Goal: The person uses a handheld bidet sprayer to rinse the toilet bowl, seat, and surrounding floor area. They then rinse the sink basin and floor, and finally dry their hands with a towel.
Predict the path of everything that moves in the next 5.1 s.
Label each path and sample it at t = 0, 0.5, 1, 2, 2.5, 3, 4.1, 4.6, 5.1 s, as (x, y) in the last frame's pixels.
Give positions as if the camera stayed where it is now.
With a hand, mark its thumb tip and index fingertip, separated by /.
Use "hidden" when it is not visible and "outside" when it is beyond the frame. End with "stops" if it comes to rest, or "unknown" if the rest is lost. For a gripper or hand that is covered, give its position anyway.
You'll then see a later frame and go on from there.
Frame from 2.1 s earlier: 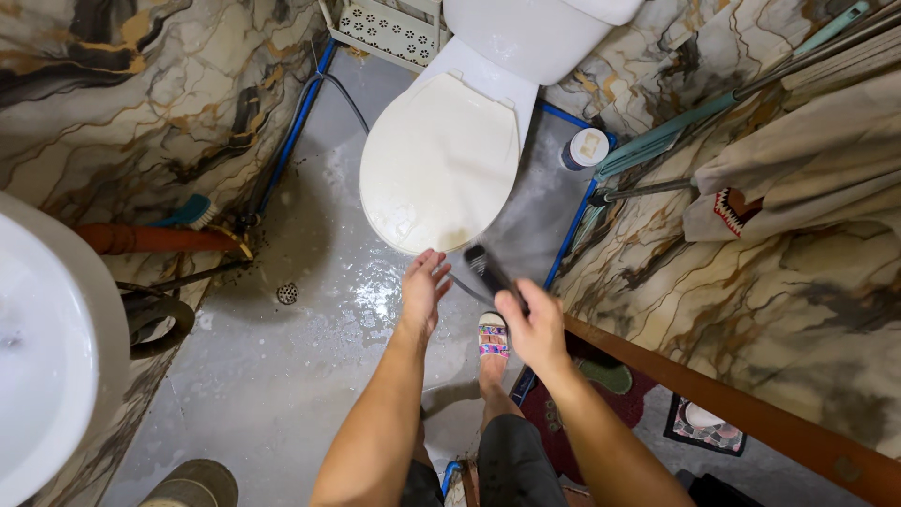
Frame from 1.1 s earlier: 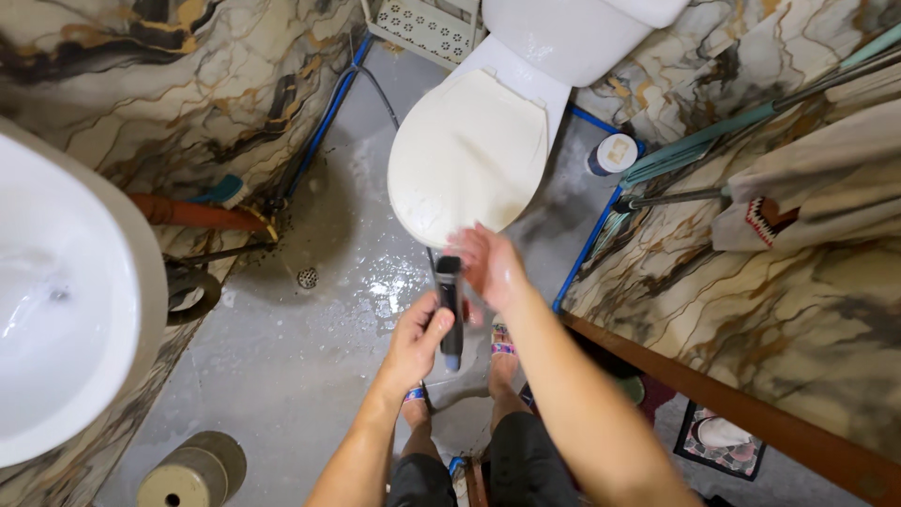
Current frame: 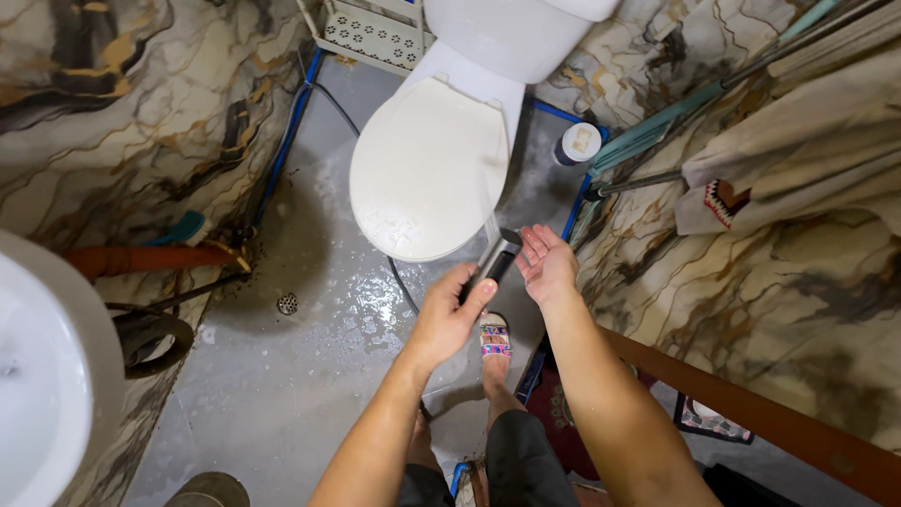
black handheld bidet sprayer: (491, 268) (567, 233) (591, 207) (490, 290) (420, 422) (373, 384) (446, 303) (468, 299) (498, 309)
left hand: (494, 285)/(490, 279) (570, 254)/(555, 240) (596, 220)/(581, 213) (494, 309)/(492, 302) (415, 442)/(412, 428) (376, 396)/(379, 381) (436, 347)/(440, 310) (458, 332)/(472, 304) (485, 342)/(498, 322)
right hand: (548, 233)/(535, 228) (568, 241)/(558, 236) (580, 243)/(567, 242) (541, 241)/(521, 239) (508, 347)/(493, 340) (490, 361)/(474, 354) (451, 348)/(470, 294) (469, 354)/(485, 305) (490, 358)/(506, 313)

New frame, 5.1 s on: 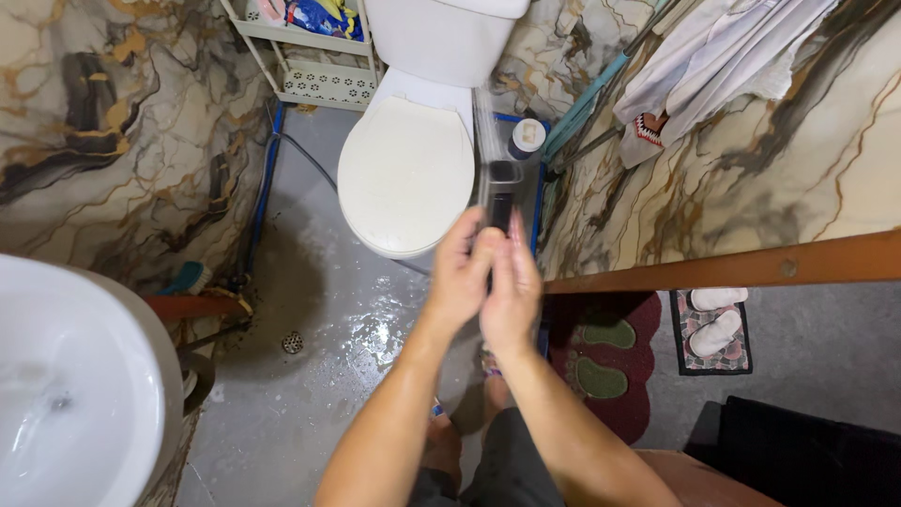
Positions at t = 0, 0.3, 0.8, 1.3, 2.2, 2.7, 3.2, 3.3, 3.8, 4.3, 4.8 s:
black handheld bidet sprayer: (501, 204) (546, 195) (556, 171) (536, 55) (562, 30) (548, 31) (649, 57) (642, 61) (695, 51) (638, 39) (636, 87)
left hand: (497, 229)/(504, 215) (540, 225)/(539, 209) (556, 195)/(552, 185) (543, 86)/(542, 81) (569, 59)/(568, 52) (555, 57)/(559, 60) (651, 78)/(643, 64) (653, 77)/(646, 65) (702, 63)/(687, 50) (659, 50)/(652, 44) (655, 92)/(643, 90)
right hand: (504, 244)/(508, 213) (545, 234)/(545, 205) (564, 204)/(557, 183) (557, 95)/(549, 69) (580, 70)/(574, 43) (572, 69)/(568, 42) (655, 96)/(645, 75) (654, 98)/(646, 77) (689, 93)/(665, 74) (651, 86)/(647, 65) (642, 125)/(633, 113)

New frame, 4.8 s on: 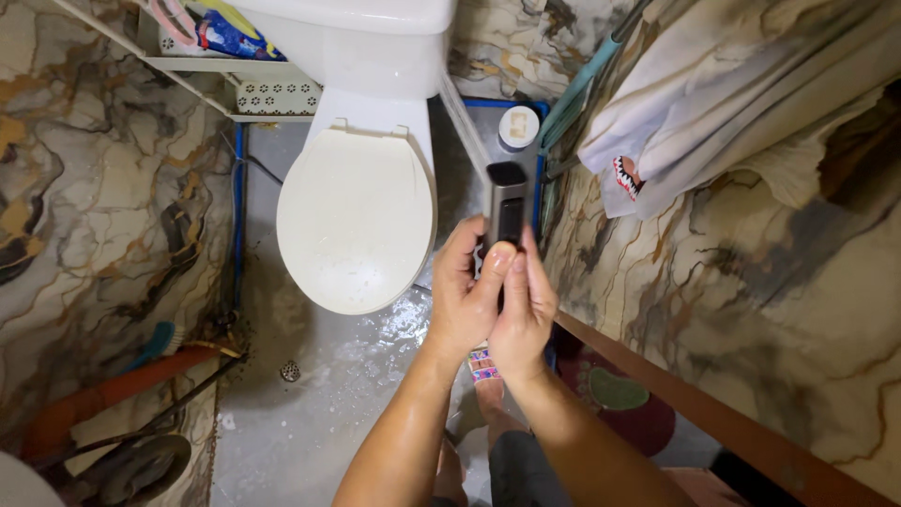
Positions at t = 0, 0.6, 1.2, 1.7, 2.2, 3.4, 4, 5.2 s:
black handheld bidet sprayer: (504, 211) (568, 212) (553, 209) (567, 226) (557, 229) (530, 201) (495, 348) (455, 344)
cream toilet lid and seat: (355, 220) (355, 220) (355, 220) (355, 220) (355, 220) (355, 220) (353, 210) (338, 61)
left hand: (515, 240)/(508, 224) (564, 249)/(550, 215) (403, 240)/(400, 231) (357, 293)/(348, 309) (363, 258)/(364, 256) (343, 295)/(347, 299) (336, 296)/(344, 293) (341, 180)/(340, 174)
right hand: (520, 259)/(518, 224) (571, 266)/(555, 232) (573, 228)/(535, 220) (584, 247)/(557, 222) (577, 246)/(545, 233) (550, 239)/(519, 225) (510, 351)/(488, 338) (466, 363)/(447, 354)

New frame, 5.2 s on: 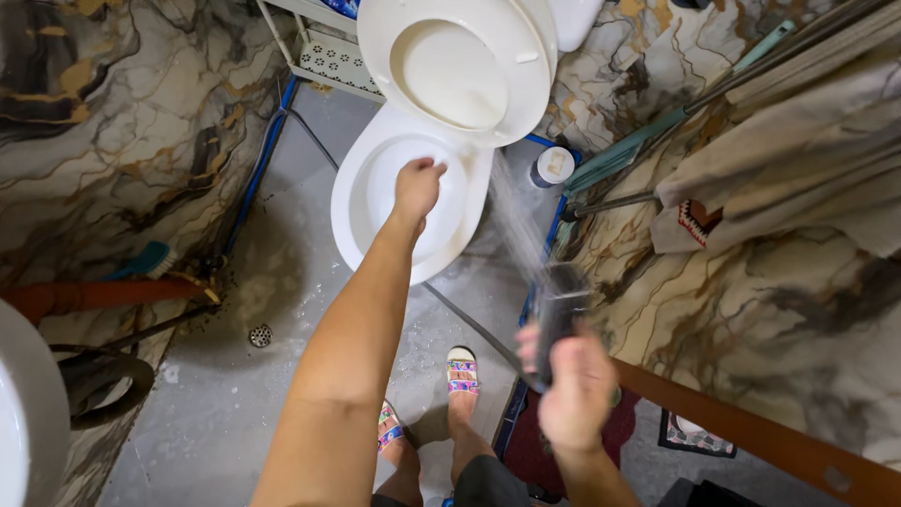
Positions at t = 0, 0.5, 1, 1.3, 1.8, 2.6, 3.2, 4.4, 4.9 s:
black handheld bidet sprayer: (559, 321) (506, 346) (417, 439) (407, 411) (368, 347) (389, 145) (395, 160) (278, 93) (291, 105)
left hand: (444, 161)/(437, 156) (396, 189)/(399, 208) (356, 313)/(361, 310) (367, 345)/(378, 344) (355, 380)/(383, 353) (358, 168)/(384, 162) (358, 176)/(378, 174) (285, 92)/(287, 91) (295, 100)/(300, 103)
right hand: (573, 338)/(541, 330) (517, 351)/(503, 355) (426, 468)/(439, 424) (416, 447)/(429, 404) (361, 383)/(383, 339) (397, 154)/(386, 142) (407, 168)/(398, 153) outside outside

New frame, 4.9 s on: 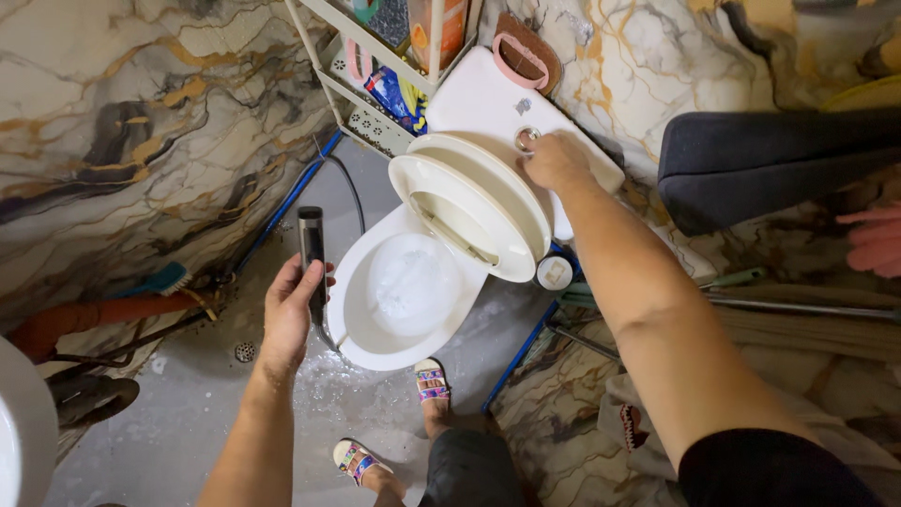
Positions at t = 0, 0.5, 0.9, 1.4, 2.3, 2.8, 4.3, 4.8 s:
black handheld bidet sprayer: (313, 261) (323, 279) (344, 289) (344, 281) (334, 325) (326, 338) (346, 436) outside
left hand: (316, 263)/(322, 253) (328, 279)/(333, 267) (351, 294)/(353, 279) (350, 284)/(352, 270) (337, 326)/(343, 313) (329, 339)/(337, 326) (348, 455)/(353, 438) outside
right hand: (520, 162)/(521, 143) (525, 162)/(529, 142) (525, 164)/(529, 143) (521, 168)/(523, 147) (533, 164)/(536, 144) (535, 160)/(542, 140) (621, 185)/(618, 187) (317, 404)/(312, 401)

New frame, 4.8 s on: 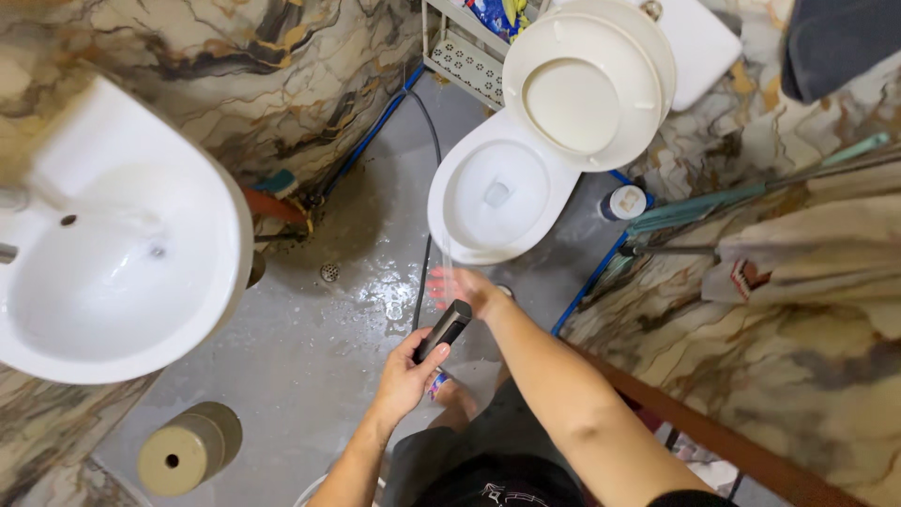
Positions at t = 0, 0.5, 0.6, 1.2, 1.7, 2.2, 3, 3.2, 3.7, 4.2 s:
black handheld bidet sprayer: (442, 332) (380, 338) (378, 315) (381, 362) (354, 439) (344, 424) outside (266, 501) outside (314, 452)
left hand: (446, 350)/(446, 338) (382, 353)/(387, 344) (379, 327)/(388, 322) (308, 271)/(319, 268) (180, 292)/(211, 302) (207, 294)/(220, 280) (173, 288)/(188, 273) (169, 288)/(184, 274) (36, 349)/(90, 346) (114, 331)/(126, 315)
right hand: (441, 269)/(432, 274) (386, 263)/(377, 257) (392, 274)/(376, 277) (387, 377)/(408, 380) (366, 468)/(376, 433) (358, 474)/(365, 414) outside/(274, 460) outside/(297, 453) outside/(306, 494) outside/(335, 433)

